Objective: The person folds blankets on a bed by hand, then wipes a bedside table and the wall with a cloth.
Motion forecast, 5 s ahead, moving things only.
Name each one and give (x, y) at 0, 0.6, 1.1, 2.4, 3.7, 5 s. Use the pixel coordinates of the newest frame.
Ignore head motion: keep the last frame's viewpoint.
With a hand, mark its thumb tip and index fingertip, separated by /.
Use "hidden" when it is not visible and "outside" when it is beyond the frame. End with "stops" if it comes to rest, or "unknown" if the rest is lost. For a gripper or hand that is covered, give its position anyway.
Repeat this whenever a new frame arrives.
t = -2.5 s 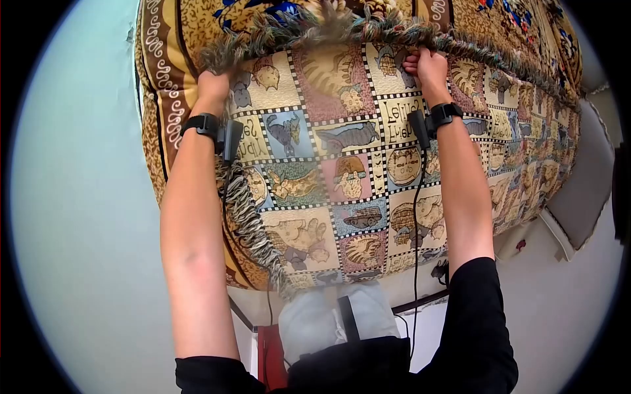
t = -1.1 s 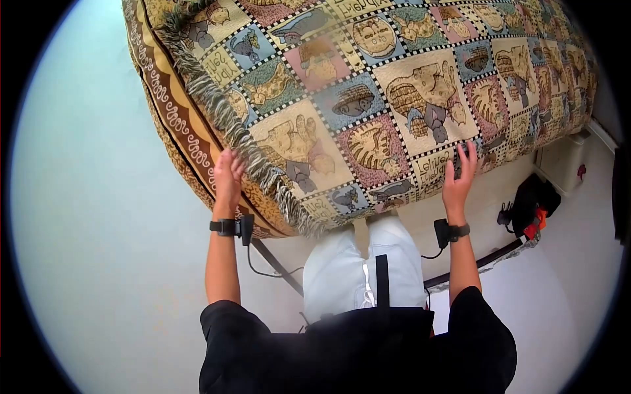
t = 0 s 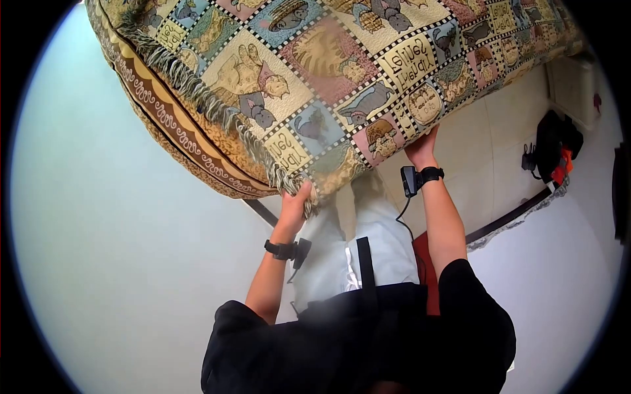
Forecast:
fringed cat-print patchwork blanket: (375, 74) (360, 99) (385, 113) (439, 62) outside outside
left hand: (307, 184)/(306, 174) (301, 193)/(302, 182) (308, 178)/(310, 171) (384, 297)/(381, 283) (155, 31)/(164, 34) (161, 48)/(160, 56)
right hand: (438, 120)/(412, 111) (406, 136)/(397, 127) (452, 201)/(447, 193) (462, 247)/(455, 247) (158, 25)/(157, 11) unknown

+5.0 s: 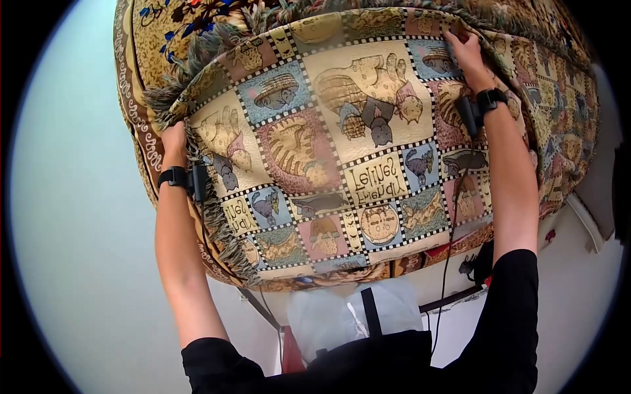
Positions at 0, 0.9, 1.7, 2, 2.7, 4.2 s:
fringed cat-print patchwork blanket: (414, 148) (398, 162) (422, 177) (438, 155) (498, 156) (557, 135)
left hand: (182, 121)/(180, 132) (227, 233)/(227, 228) (224, 249)/(221, 238) (240, 243)/(231, 236) (458, 202)/(449, 171) (519, 164)/(508, 151)
right hand: (445, 30)/(465, 28) (466, 232)/(459, 230) (427, 235)/(424, 225) (429, 238)/(416, 241) (549, 208)/(536, 200) (579, 157)/(570, 165)

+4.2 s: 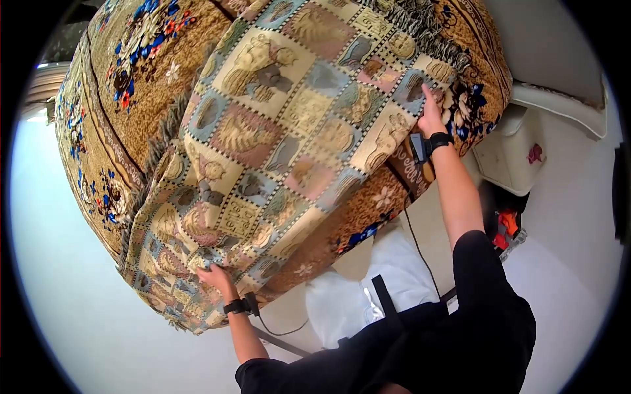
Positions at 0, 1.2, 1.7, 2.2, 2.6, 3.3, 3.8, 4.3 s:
fringed cat-print patchwork blanket: (281, 153) (374, 127) (444, 92) (420, 107) (449, 76) (435, 93) (438, 97) (412, 119)
left hand: (212, 264)/(199, 263) (392, 28)/(383, 34) (473, 96)/(474, 93) (414, 53)/(408, 52) (498, 85)/(499, 86) (438, 68)/(441, 62) (439, 83)/(439, 73) (431, 71)/(429, 67)
right hand: (422, 84)/(427, 99) (474, 138)/(466, 140) (483, 110)/(475, 110) (450, 77)/(446, 71) (434, 71)/(433, 67) (442, 72)/(444, 79) (453, 92)/(447, 84) (428, 67)/(425, 65)

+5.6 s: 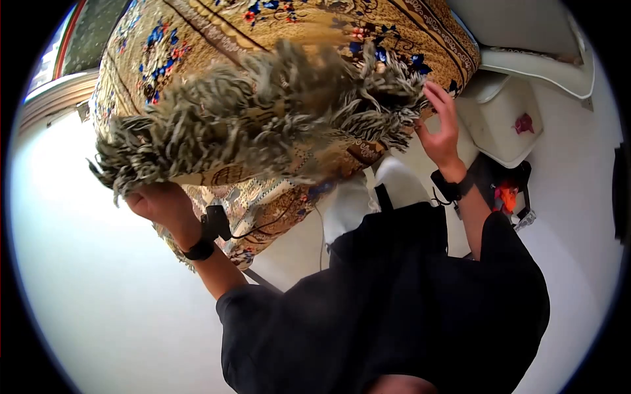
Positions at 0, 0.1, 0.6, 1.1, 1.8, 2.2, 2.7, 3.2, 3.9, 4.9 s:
fringed cat-print patchwork blanket: (261, 153) (245, 169) (214, 248) (214, 268) (228, 223) (303, 90) (365, 16) (337, 65) (329, 60) (328, 58)
left hand: (129, 174)/(131, 157) (108, 228)/(105, 209) (153, 298)/(143, 300) (173, 304)/(159, 302) (167, 274)/(152, 269) outside outside (378, 36)/(374, 35) (283, 42)/(277, 45) (281, 33)/(279, 36)
right hand: (408, 121)/(420, 91) (394, 155)/(400, 127) (397, 229)/(395, 213) (313, 333)/(293, 301) (357, 224)/(342, 210) (430, 90)/(430, 84) (491, 6)/(488, 7) (467, 25)/(471, 28) outside outside

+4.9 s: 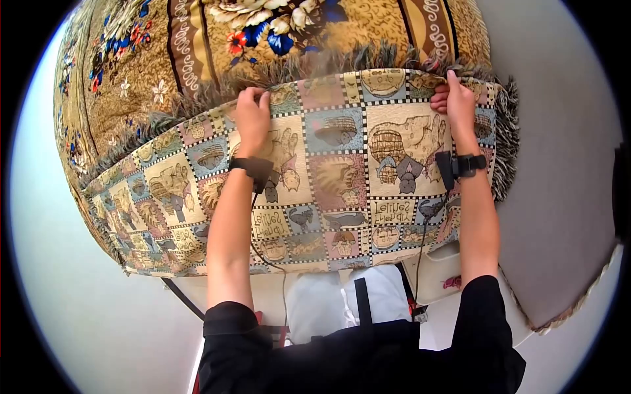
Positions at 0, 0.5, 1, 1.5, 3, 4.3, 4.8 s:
fringed cat-print patchwork blanket: (306, 172) (296, 175) (303, 189) (322, 171) (374, 204) (366, 201) (353, 209)
left hand: (267, 93)/(262, 94) (277, 105)/(263, 86) (356, 208)/(334, 184) (377, 242)/(363, 221) (458, 241)/(451, 238) (493, 241)/(496, 225) (494, 258)/(496, 235)
right hand: (450, 71)/(437, 90) (432, 87)/(432, 96) (387, 182)/(406, 153) (460, 230)/(461, 228) (478, 275)/(481, 263) (522, 175)/(517, 163) (522, 191)/(524, 182)

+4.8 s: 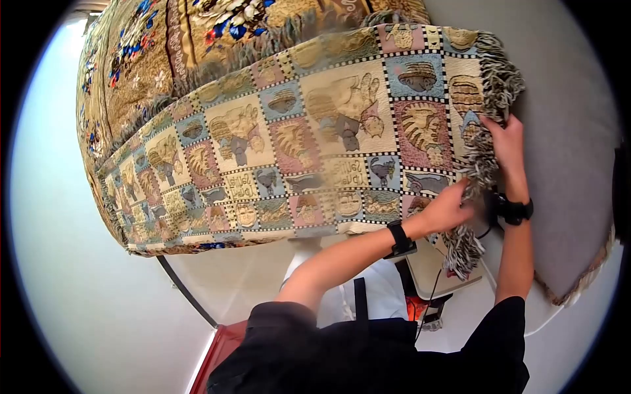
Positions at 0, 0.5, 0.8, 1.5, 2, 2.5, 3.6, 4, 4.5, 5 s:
fringed cat-print patchwork blanket: (291, 148) (205, 179) (211, 173) (220, 173) (225, 182) (236, 183) (232, 165) (226, 164) (239, 158) (292, 155)
left hand: (472, 208)/(470, 180) (291, 257)/(295, 226) (228, 204)/(230, 199) (209, 132)/(216, 131) (240, 173)/(236, 174) (255, 179)/(246, 176) (218, 184)/(213, 180) (164, 190)/(154, 191) (179, 199)/(176, 190) (278, 182)/(272, 179)
right hand: (483, 115)/(486, 108) (259, 163)/(270, 136) (218, 188)/(218, 168) (314, 155)/(350, 147) (328, 160)/(341, 157) (332, 155)/(338, 157) (344, 164)/(358, 144) (332, 151)/(347, 136) (349, 153)/(353, 157) (438, 174)/(447, 169)

